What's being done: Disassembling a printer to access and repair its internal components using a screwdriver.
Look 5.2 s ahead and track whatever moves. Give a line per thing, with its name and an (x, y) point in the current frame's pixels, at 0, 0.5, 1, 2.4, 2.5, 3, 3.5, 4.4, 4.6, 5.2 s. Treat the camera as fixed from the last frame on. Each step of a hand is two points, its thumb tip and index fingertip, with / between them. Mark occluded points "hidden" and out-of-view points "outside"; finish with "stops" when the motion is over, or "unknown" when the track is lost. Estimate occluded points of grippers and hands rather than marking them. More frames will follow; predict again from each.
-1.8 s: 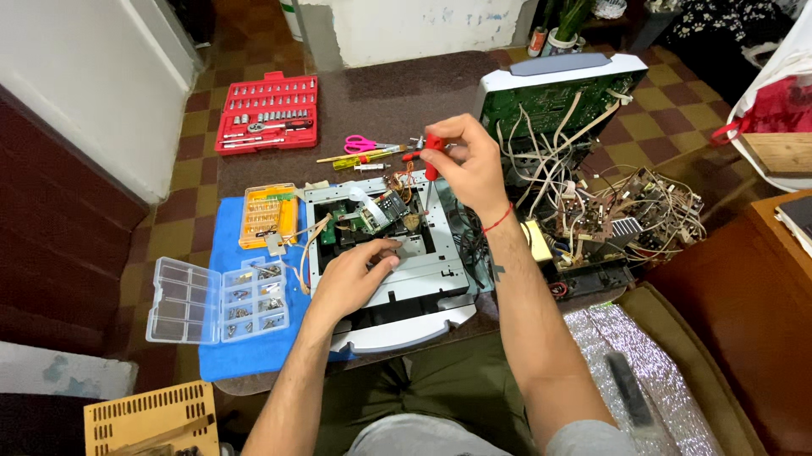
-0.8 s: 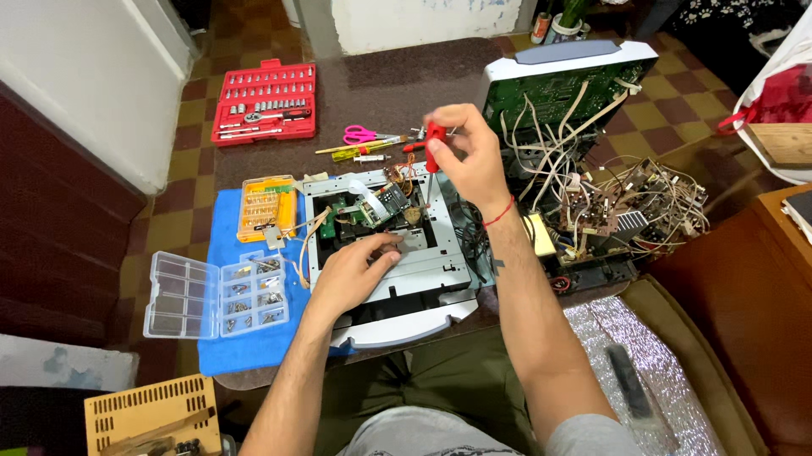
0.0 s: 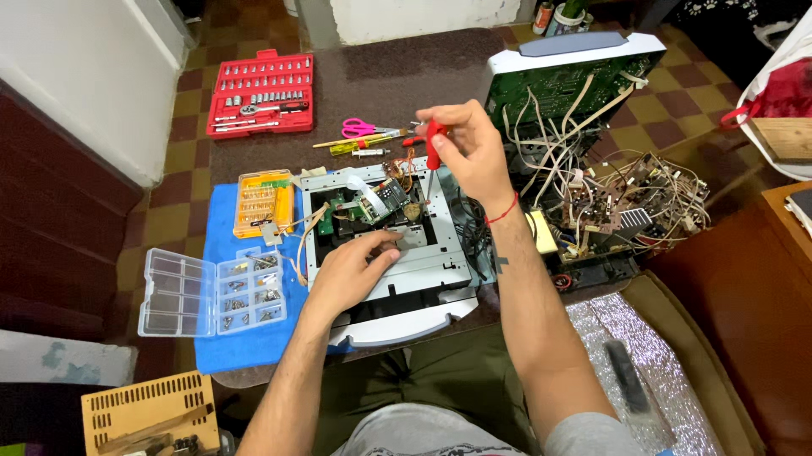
red-handled screwdriver: (433, 161) (432, 161) (429, 159) (435, 162) (435, 160) (415, 200) (404, 224) (413, 215) (406, 215) (424, 214)
left hand: (396, 254)/(399, 238) (396, 251)/(400, 236) (396, 251)/(401, 237) (394, 252)/(399, 236) (394, 252)/(399, 236) (385, 240)/(386, 218) (354, 228)/(366, 220) (326, 226)/(337, 216) (334, 225)/(344, 216) (335, 224)/(334, 205)
right hand: (431, 135)/(436, 122) (422, 136)/(436, 115) (420, 141)/(432, 115) (425, 143)/(442, 114) (426, 141)/(442, 105) (409, 205)/(432, 170) (416, 233)/(417, 209) (439, 213)/(448, 200) (427, 215)/(437, 202) (440, 218)/(455, 197)

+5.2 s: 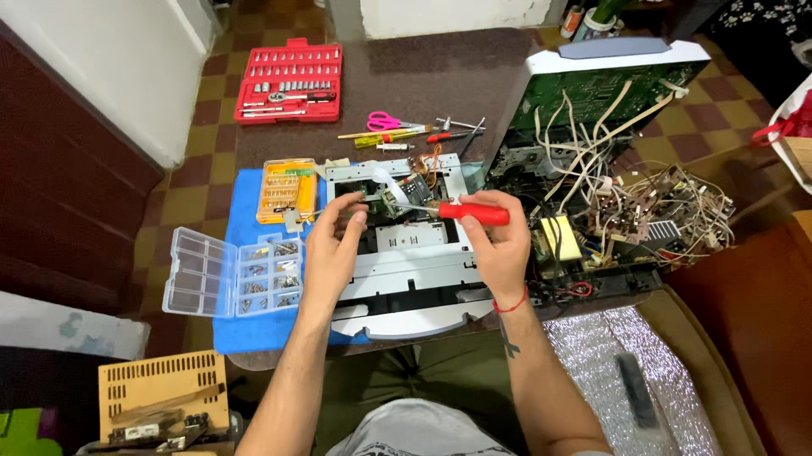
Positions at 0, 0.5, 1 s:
red-handled screwdriver: (450, 210) (414, 238) (408, 259)
left hand: (361, 214)/(361, 195) (332, 208)/(345, 193) (372, 208)/(381, 199)
right hand: (467, 215)/(483, 195) (414, 255)/(411, 245) (401, 275)/(397, 256)

